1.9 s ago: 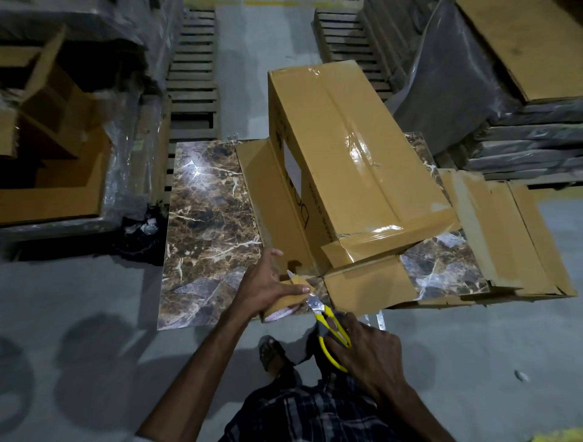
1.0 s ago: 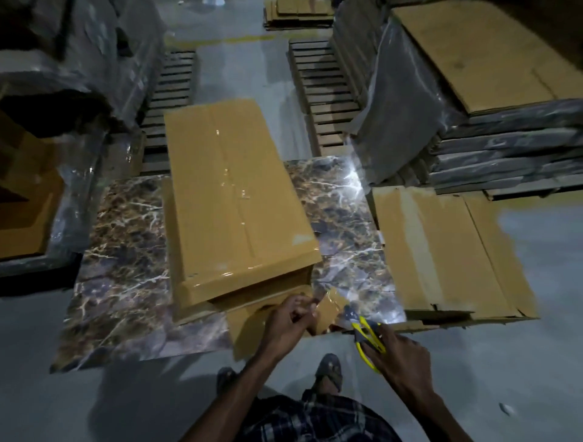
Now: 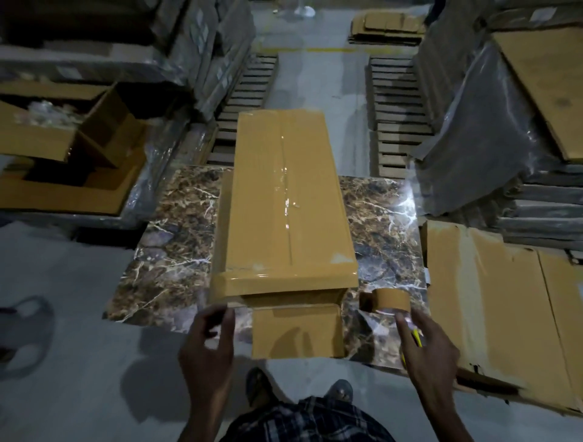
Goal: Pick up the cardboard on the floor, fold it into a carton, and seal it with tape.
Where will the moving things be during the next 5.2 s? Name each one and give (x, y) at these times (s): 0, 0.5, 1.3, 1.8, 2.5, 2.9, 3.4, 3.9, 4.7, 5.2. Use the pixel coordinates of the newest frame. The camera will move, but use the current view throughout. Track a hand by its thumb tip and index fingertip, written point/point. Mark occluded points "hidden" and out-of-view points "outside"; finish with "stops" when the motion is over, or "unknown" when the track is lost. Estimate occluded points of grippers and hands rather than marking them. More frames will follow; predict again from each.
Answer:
yellow-handled scissors: (414, 337) (401, 354) stops
left hand: (229, 313)/(230, 307) (234, 274)/(217, 259) (226, 272)/(219, 254) (220, 292)/(213, 274) (225, 283)/(230, 274) (222, 285)/(228, 278) (215, 284)/(226, 274) (286, 275)/(289, 263) (241, 278)/(240, 277) (245, 282)/(240, 272)
right hand: (400, 318)/(411, 310) (359, 266)/(355, 250) (345, 268)/(345, 259) (357, 284)/(352, 264) (344, 276)/(345, 268) (353, 274)/(345, 271) (363, 278)/(353, 274) (297, 272)/(298, 266) (330, 280)/(340, 276) (330, 285)/(341, 276)

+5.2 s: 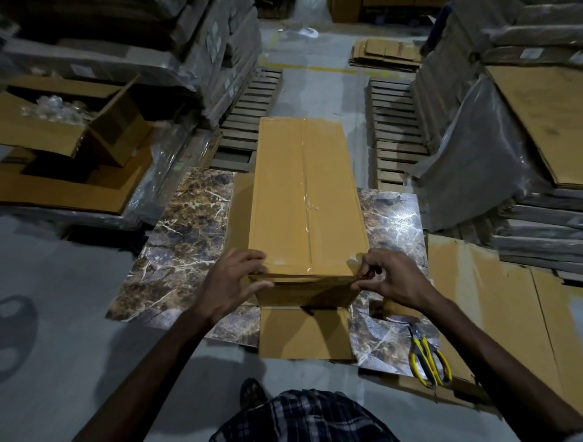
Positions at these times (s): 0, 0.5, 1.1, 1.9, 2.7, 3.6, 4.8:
brown cardboard carton: (305, 206) (305, 207) (303, 206) (300, 204) (297, 200) (216, 216) (255, 206)
left hand: (270, 281)/(264, 271) (332, 282)/(321, 267) (258, 282)/(256, 266) (300, 281)/(279, 253) (267, 204)/(253, 205) (278, 220)/(289, 225) (189, 203)/(164, 213)
right hand: (353, 287)/(365, 279) (346, 286)/(364, 275) (346, 286)/(362, 274) (336, 278)/(356, 277) (311, 188)/(341, 191) (223, 167)/(225, 151) (286, 180)/(302, 168)

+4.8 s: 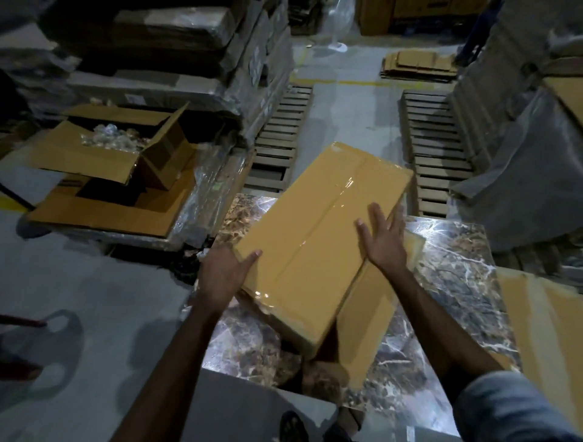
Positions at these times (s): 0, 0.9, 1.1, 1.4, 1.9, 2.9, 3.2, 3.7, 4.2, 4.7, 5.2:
brown cardboard carton: (319, 244) (353, 251) stops
brown tape roll: (489, 367) (489, 367) (489, 367) (489, 367) (490, 368) (415, 425) (347, 437) (318, 435) (349, 413) (370, 403) (365, 412)
yellow-handled scissors: (534, 434) (534, 434) (534, 434) (534, 434) (517, 422) (474, 427) (386, 415) (483, 373) (472, 413) (477, 433) (477, 433)
left hand: (260, 248)/(231, 256) (313, 296)/(290, 312) (333, 293)/(310, 277) (529, 361)/(518, 344) (510, 375)/(485, 355) (435, 400)/(443, 392) (359, 397)/(357, 412) (334, 394)/(335, 414) (375, 373)/(371, 387) (392, 351)/(374, 382) (393, 345)/(382, 390)
right hand: (359, 221)/(373, 206) (419, 295)/(407, 297) (465, 312)/(460, 310) (536, 391)/(547, 388) (499, 404)/(512, 405) (463, 441)/(466, 423) outside/(394, 416) (484, 395)/(491, 386) (474, 408)/(472, 406) (466, 356)/(460, 340) (383, 377)/(389, 382)

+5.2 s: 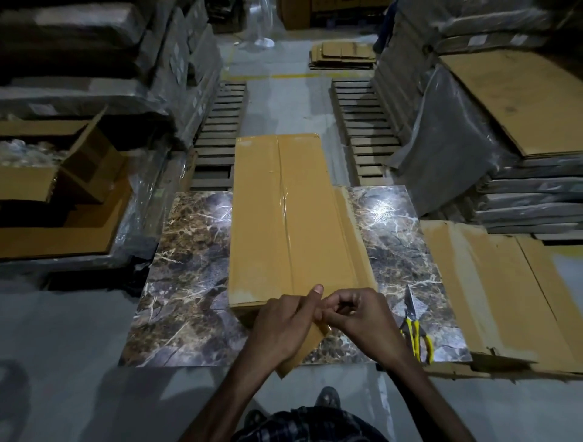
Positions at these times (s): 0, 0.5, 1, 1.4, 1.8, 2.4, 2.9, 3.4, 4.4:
brown tape roll: (305, 346) (298, 347) (233, 339) (191, 319) (183, 326) (195, 319) (194, 320) (198, 319) (203, 320)
left hand: (318, 283)/(315, 323) (304, 308)/(303, 305) (263, 332)/(254, 301) (231, 311)/(223, 296) (213, 307)/(215, 302) (223, 300)/(220, 302) (223, 301)/(219, 304) (224, 300)/(223, 303) (227, 297)/(225, 303)
right hand: (314, 311)/(318, 314) (299, 318)/(309, 318) (360, 300)/(362, 295) (369, 290)/(369, 285) (368, 291)/(366, 287) (363, 289)/(365, 287) (360, 290)/(361, 288) (361, 291)/(361, 289) (367, 287)/(364, 268)

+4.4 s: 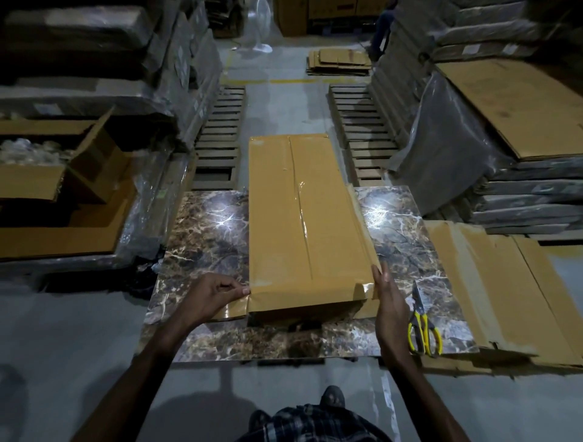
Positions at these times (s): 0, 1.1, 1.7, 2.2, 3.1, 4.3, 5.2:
brown cardboard carton: (304, 222) (320, 211) stops
brown tape roll: (228, 310) (272, 304) (272, 305) (268, 309) (266, 318) (253, 314) (252, 314)
yellow-handled scissors: (422, 324) (422, 324) (422, 324) (422, 324) (413, 318) (270, 347) (262, 338)
left hand: (250, 288)/(247, 295) (287, 284)/(288, 286) (281, 286)/(264, 306) (282, 291)/(262, 302) (278, 292)/(278, 297) (275, 291)/(269, 295) (275, 294)/(267, 298)
right hand: (390, 274)/(381, 260) (291, 281)/(312, 273) (291, 287)/(315, 272) (290, 290)/(312, 274) (406, 340)/(418, 349) (281, 364)/(295, 365) (278, 354)/(294, 365)

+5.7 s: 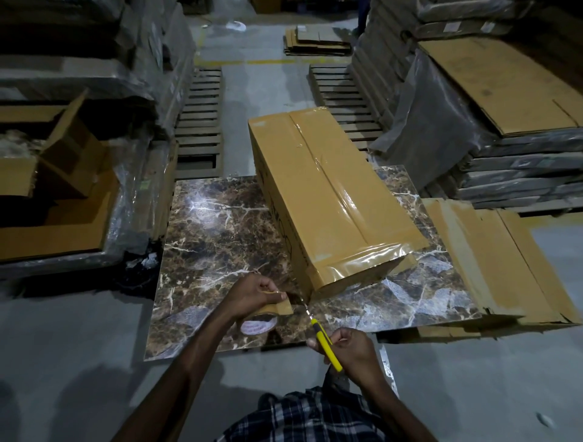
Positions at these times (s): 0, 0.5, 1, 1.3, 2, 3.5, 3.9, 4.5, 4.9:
brown tape roll: (261, 318) (266, 325) (264, 334) (273, 339) (381, 328) (454, 265) (454, 265) (454, 265) hidden
yellow-handled scissors: (319, 334) (306, 341) (302, 349) (313, 348) (464, 327) (503, 281) (542, 292) stops
left hand: (288, 297)/(278, 300) (282, 298)/(276, 301) (281, 309)/(270, 312) (291, 309)/(272, 309) (385, 293)/(365, 312) (430, 298)/(433, 289) (352, 260)/(329, 245) (320, 261)/(305, 254) (312, 283)/(318, 262)
right hand: (309, 345)/(332, 353) (299, 346)/(316, 330) (300, 363)/(318, 347) (311, 368)/(328, 339) (437, 342)/(436, 318) (469, 289)/(468, 282) (365, 266)/(357, 244) (439, 231)/(421, 219) (442, 258)/(427, 233)

